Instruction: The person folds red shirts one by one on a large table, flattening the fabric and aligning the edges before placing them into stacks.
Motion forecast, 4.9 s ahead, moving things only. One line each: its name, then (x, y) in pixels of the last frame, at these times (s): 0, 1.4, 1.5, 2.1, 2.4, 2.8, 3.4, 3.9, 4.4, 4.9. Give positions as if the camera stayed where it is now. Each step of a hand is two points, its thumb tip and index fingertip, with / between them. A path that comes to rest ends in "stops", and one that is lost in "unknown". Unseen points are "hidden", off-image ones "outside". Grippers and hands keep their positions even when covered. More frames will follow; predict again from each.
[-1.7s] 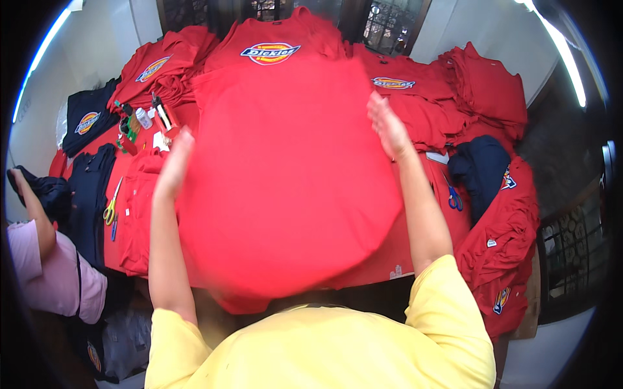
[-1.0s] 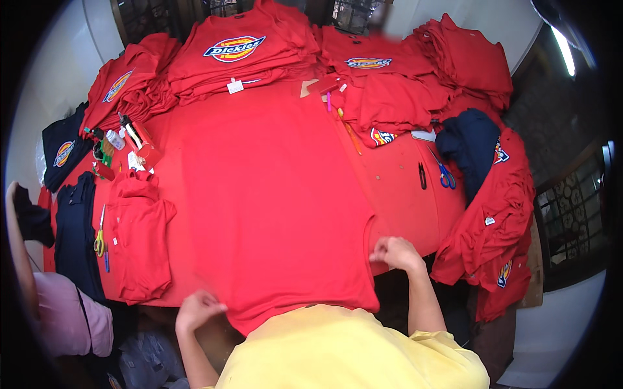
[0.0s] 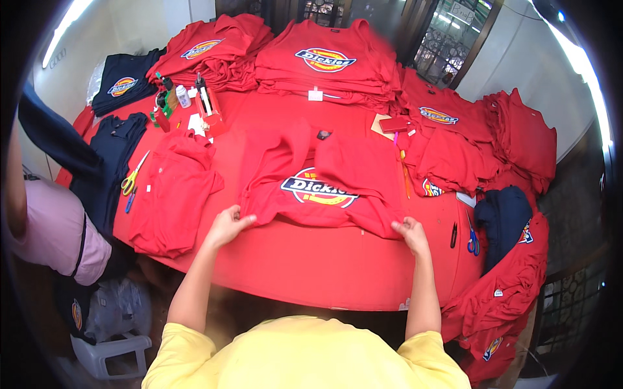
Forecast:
red Dickies shirt: (319, 190) (314, 262) (317, 260) (316, 257) (316, 254) (315, 252) (315, 247) stops
left hand: (251, 216)/(240, 215) (248, 213)/(235, 195) (289, 212)/(277, 192) (274, 175)/(267, 178) (276, 176)/(269, 174) (271, 167)/(270, 170) (279, 172)/(276, 172) (281, 166)/(278, 160) (285, 204)/(282, 185) (335, 263)/(343, 237)
right hand: (396, 220)/(395, 223) (379, 215)/(389, 209) (375, 209)/(384, 207) (367, 191)/(372, 193) (363, 188)/(372, 191) (370, 180)/(371, 186) (365, 176)/(369, 186) (357, 174)/(368, 173) (357, 211)/(357, 201) (361, 178)/(366, 178)

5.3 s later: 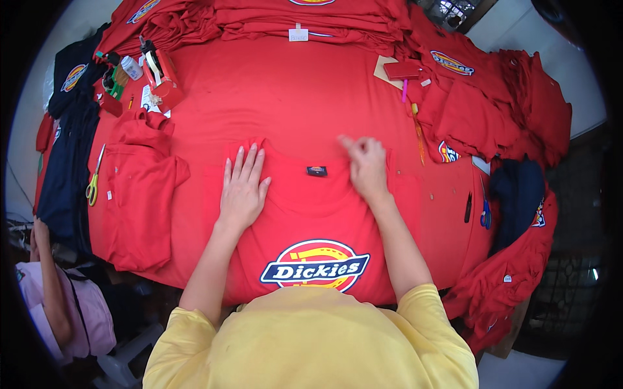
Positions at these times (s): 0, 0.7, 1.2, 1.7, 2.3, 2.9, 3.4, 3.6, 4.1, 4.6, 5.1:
red Dickies shirt: (311, 229) (312, 221) (313, 233) (312, 226) (300, 226) (313, 232) (325, 197) (318, 219) (465, 32) (455, 56) (455, 56)
left hand: (271, 181)/(264, 154) (246, 145)/(241, 136) (229, 273)/(229, 267) (284, 209)/(287, 186) (218, 176)/(204, 155) (207, 275)/(196, 272) (170, 229)/(159, 214) (136, 265)/(120, 218) unknown
right hand: (350, 159)/(342, 146) (375, 151)/(382, 142) (392, 267)/(392, 261) (312, 208)/(311, 184) (365, 175)/(378, 152) (412, 272)/(421, 266) (461, 242)/(464, 237) (475, 284)/(482, 265) (597, 131)/(596, 122) (531, 125)/(530, 121) (529, 263)/(531, 265)

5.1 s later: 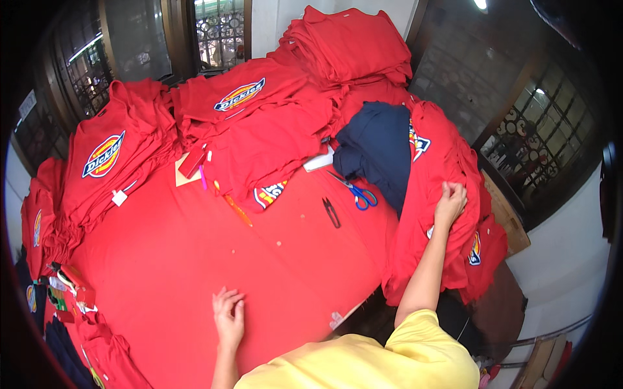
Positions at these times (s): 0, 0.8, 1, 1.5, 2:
red Dickies shirt: (438, 219) (246, 353) (241, 356) (260, 384) outside
left hand: (239, 302)/(240, 297) (202, 353)/(201, 341) (187, 359)/(185, 359) outside outside
right hand: (445, 185)/(449, 184) (277, 339)/(277, 328) (267, 303)/(281, 304) (290, 372)/(291, 371) (329, 373)/(306, 369)

